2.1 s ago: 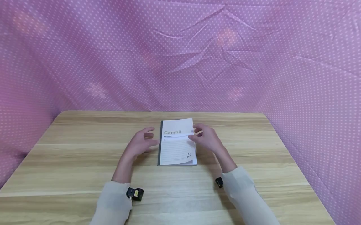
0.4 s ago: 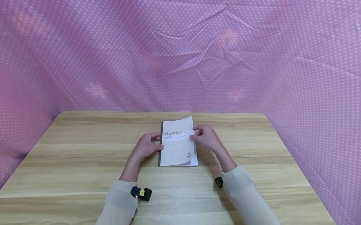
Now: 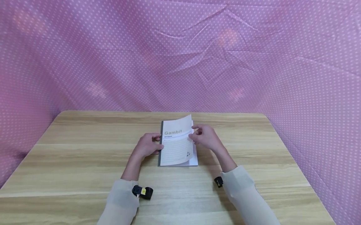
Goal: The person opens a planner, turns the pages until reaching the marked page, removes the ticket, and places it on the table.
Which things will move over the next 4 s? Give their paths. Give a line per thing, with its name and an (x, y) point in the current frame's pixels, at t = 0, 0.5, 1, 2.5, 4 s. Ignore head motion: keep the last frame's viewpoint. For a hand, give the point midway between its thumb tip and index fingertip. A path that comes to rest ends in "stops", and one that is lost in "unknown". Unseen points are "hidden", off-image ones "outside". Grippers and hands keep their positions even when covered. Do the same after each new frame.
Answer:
left hand: (160, 140) (160, 140) (159, 134) (165, 130) (156, 128)
right hand: (188, 132) (184, 131) (179, 130) (161, 136) (177, 131)

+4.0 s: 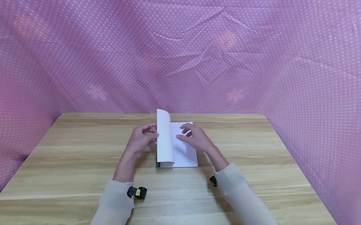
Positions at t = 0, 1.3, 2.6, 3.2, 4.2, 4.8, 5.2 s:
white lined notebook: (174, 143) (169, 143) (166, 142) (165, 142) (163, 144) stops
left hand: (156, 130) (144, 125) (137, 126) (136, 128) (130, 131) stops
right hand: (177, 132) (186, 123) stops

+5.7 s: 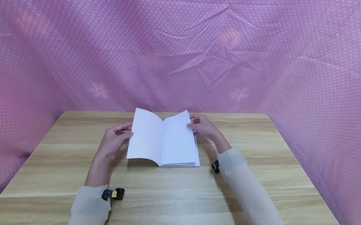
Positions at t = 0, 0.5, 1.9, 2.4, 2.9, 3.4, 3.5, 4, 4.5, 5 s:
right hand: (184, 122) (181, 118) (157, 119) (147, 118) (142, 120) (137, 120) (136, 120) (133, 121) (143, 117) (162, 115)

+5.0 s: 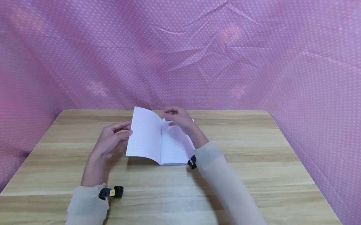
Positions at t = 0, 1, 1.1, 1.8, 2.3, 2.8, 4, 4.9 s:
right hand: (161, 113) (178, 115) (179, 116) (181, 121) (181, 121) (183, 121) (181, 116) (183, 114)

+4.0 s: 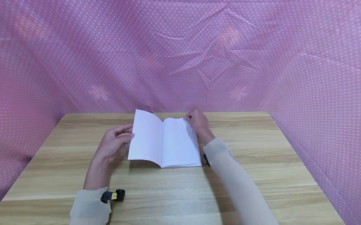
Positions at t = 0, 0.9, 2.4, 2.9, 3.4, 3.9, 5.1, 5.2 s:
right hand: (182, 118) (183, 117) (167, 118) (161, 120) (155, 119) (150, 119) (147, 118) (147, 117)

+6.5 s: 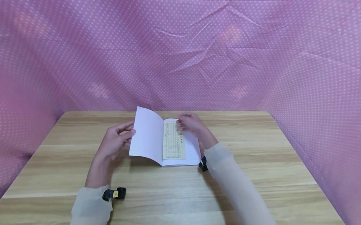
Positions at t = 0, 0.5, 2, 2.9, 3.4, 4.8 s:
pale yellow paper ticket: (174, 141) (174, 141) (177, 146) (173, 142) (172, 139) (186, 135)
right hand: (176, 117) (182, 119) (178, 127) (177, 124) (176, 122) (190, 114)

